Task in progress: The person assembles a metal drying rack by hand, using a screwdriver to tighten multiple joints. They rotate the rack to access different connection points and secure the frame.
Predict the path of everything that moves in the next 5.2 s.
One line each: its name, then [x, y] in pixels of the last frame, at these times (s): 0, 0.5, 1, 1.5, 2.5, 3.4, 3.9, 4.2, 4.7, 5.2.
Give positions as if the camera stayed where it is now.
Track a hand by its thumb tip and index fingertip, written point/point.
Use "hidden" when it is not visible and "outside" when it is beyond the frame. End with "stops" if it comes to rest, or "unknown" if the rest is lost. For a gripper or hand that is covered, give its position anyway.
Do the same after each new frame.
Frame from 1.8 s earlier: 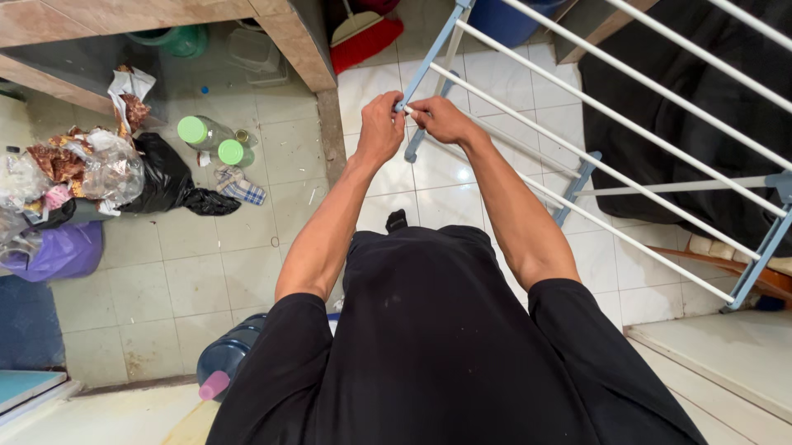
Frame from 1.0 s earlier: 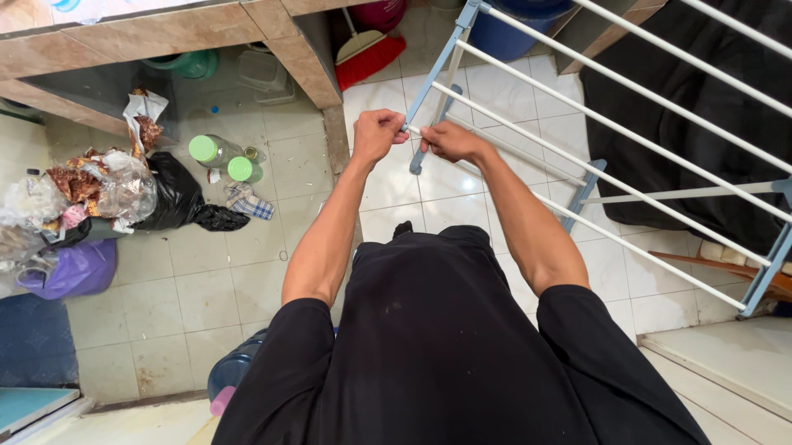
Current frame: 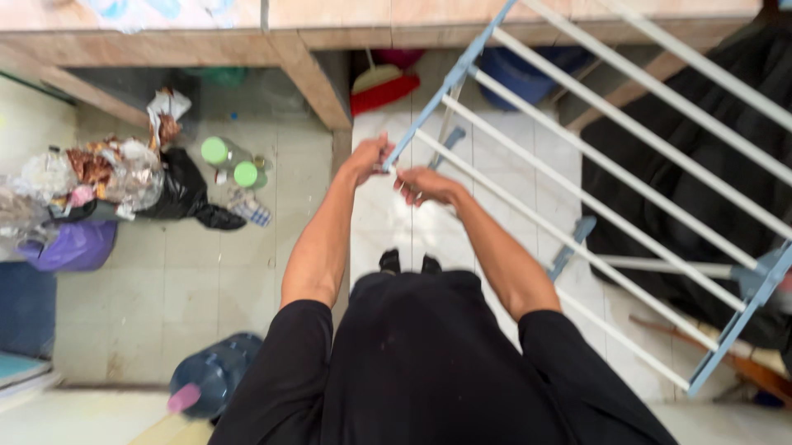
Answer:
white and blue drying rack: [619, 185] [611, 167] [614, 176] [615, 173] [586, 155] [533, 142] [531, 154] [540, 146] [561, 151] [572, 139]
left hand: [387, 131]/[396, 149] [387, 117]/[394, 155] [389, 119]/[392, 158] [400, 129]/[397, 150] [425, 162]/[424, 157] [632, 313]/[605, 311] [668, 337]/[650, 342] [681, 340]/[651, 338] [689, 359]/[664, 346] [541, 262]/[536, 246]
right hand: [399, 171]/[399, 189] [390, 158]/[394, 182] [387, 172]/[398, 189] [388, 174]/[394, 184] [519, 238]/[517, 238] [699, 316]/[676, 318] [703, 311]/[684, 320] [698, 312]/[688, 322] [723, 328]/[703, 328] [662, 304]/[704, 311]

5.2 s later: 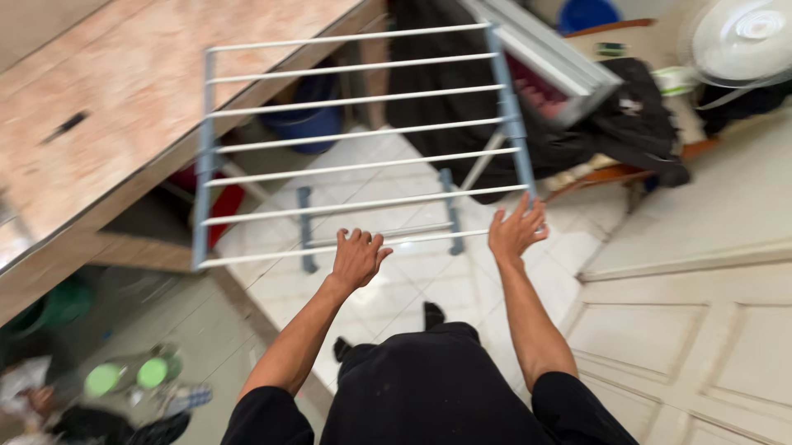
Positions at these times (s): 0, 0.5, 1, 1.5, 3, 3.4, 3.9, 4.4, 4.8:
white and blue drying rack: [361, 146] [395, 147] stops
black-handled screwdriver: [66, 126] [66, 126] [66, 126] [66, 126] [66, 126] [66, 126] [47, 133] [50, 122] [52, 110]
left hand: [388, 253]/[378, 243] [249, 245]/[238, 217] [183, 243]/[152, 221] [70, 197]/[67, 191] [56, 134]/[60, 136] [109, 119]/[118, 121] [103, 124]/[96, 115] [66, 140]/[61, 122] [52, 108]/[40, 108]
right hand: [498, 213]/[524, 197] [348, 216]/[365, 195] [227, 219]/[231, 198] [119, 165]/[118, 161] [67, 131]/[61, 123] [93, 118]/[86, 107] [98, 125]/[100, 121] [115, 136]/[120, 131] [208, 145]/[211, 139]

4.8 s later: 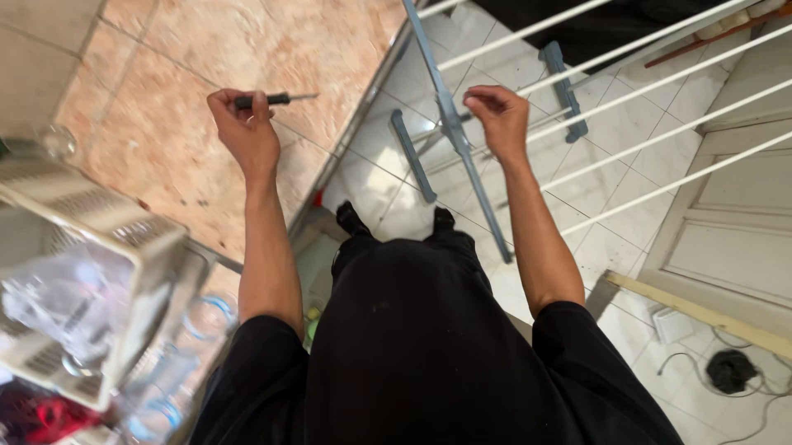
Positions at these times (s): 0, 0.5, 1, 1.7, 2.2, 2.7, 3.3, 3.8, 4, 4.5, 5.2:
white and blue drying rack: [613, 80] [613, 80] [646, 44] [652, 45] [649, 47] [650, 44] stops
black-handled screwdriver: [275, 99] [436, 142] [476, 144] [481, 145] [482, 145] [484, 141] [493, 149] [495, 148] [496, 147] stops
left hand: [261, 93]/[243, 96] [400, 136]/[396, 129] [433, 133]/[429, 126] [437, 134]/[434, 128] [440, 130]/[441, 135] [444, 139]/[441, 127] [463, 143]/[455, 129] [469, 141]/[459, 126] [472, 129]/[459, 128] stops
right hand: [467, 103]/[469, 93] [504, 125]/[504, 115] [508, 113]/[507, 106] [510, 113]/[509, 104] [509, 113]/[506, 104] [511, 113]/[506, 108] [509, 111]/[506, 112] [507, 105]/[503, 113] [506, 105]/[504, 112] [511, 115]/[506, 106] [509, 115]/[508, 107]

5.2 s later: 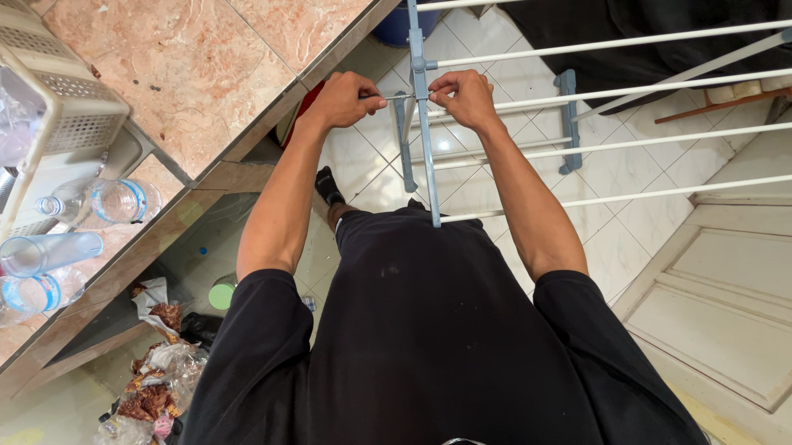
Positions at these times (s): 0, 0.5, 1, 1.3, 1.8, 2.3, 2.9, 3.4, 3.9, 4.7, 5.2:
white and blue drying rack: [594, 66] [598, 66] [603, 63] [607, 67] [608, 68] [611, 62] [606, 56] [610, 54] [601, 56] [562, 35] [536, 39]
black-handled screwdriver: [377, 98] [375, 95] [370, 96] [373, 100] [365, 104] [360, 109] [358, 100] [363, 102] [365, 101] [348, 108] [348, 109]
left hand: [384, 103]/[377, 103] [384, 105]/[375, 91] [378, 108]/[368, 93] [378, 100]/[374, 111] [374, 104]/[364, 120] [371, 97]/[365, 122] [370, 108]/[361, 102] [374, 111]/[364, 97] [374, 114]/[365, 96] [356, 97]/[365, 112] [356, 117]/[361, 111]
right hand: [432, 99]/[433, 92] [433, 99]/[435, 93] [428, 96]/[427, 94] [427, 97]/[425, 94] [421, 99]/[417, 98] [422, 98]/[418, 96] [417, 97]/[412, 98] [418, 100]/[416, 100] [419, 101]/[417, 104] [405, 93]/[402, 96] [403, 103]/[401, 102]

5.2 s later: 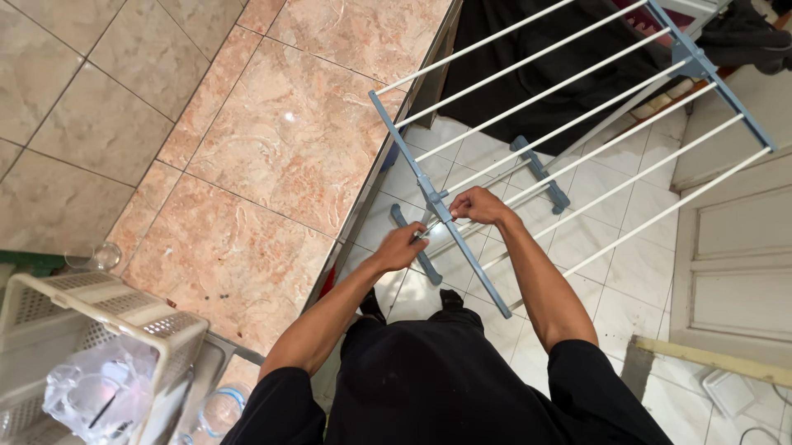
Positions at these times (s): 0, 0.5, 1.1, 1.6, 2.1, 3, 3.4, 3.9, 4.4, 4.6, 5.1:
white and blue drying rack: [557, 138] [557, 138] [573, 131] [584, 122] [587, 126] [598, 117] [603, 131] stops
black-handled screwdriver: [416, 236] [427, 228] [427, 226] [430, 222] [437, 216] [445, 211] [370, 241] [276, 279] [255, 272] [246, 268] [255, 258]
left hand: [426, 240]/[426, 233] [430, 240]/[433, 226] [430, 235]/[436, 218] [437, 227]/[438, 213] [438, 223]/[442, 211] [441, 219]/[445, 208] [447, 227]/[443, 218] [280, 277]/[279, 278] [259, 272]/[258, 272] [252, 268]/[251, 268] [261, 256]/[262, 260]
right hand: [454, 213]/[451, 213] [462, 213]/[459, 212] [461, 199]/[467, 212] [466, 194]/[465, 201] [468, 196]/[469, 204] [472, 193]/[478, 203] [476, 185]/[484, 189] [325, 233]/[332, 230] [273, 268]/[270, 255] [265, 263]/[266, 254] [284, 246]/[282, 241]

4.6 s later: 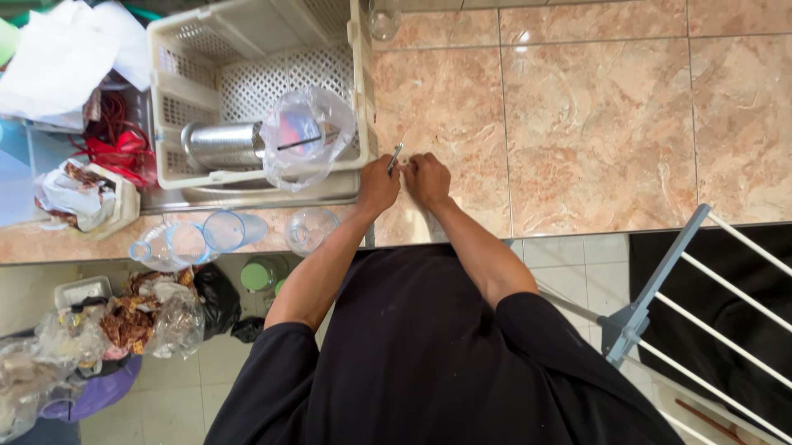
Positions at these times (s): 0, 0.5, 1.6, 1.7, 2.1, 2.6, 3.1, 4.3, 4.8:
white and blue drying rack: [730, 371] [730, 371] [730, 371] [730, 371] [729, 418] [729, 418] [729, 415] [739, 418] [739, 409]
black-handled screwdriver: [394, 159] [409, 163] [572, 304] [581, 303] [587, 311] [589, 311] [591, 305] [577, 297] [562, 287]
left hand: [397, 165]/[396, 164] [415, 167]/[411, 169] [573, 306]/[588, 306] [574, 308]/[588, 307] [584, 313]/[598, 312] [586, 314]/[599, 315] [591, 308]/[600, 306] [581, 305]/[576, 300] [583, 295]/[570, 300]
right hand: [404, 168]/[412, 163] [434, 177]/[436, 173] [612, 324]/[613, 316] [612, 325]/[613, 317] [616, 326]/[618, 318] [620, 328]/[622, 320] [620, 327]/[625, 320] [614, 319]/[614, 312] [612, 315]/[615, 312]

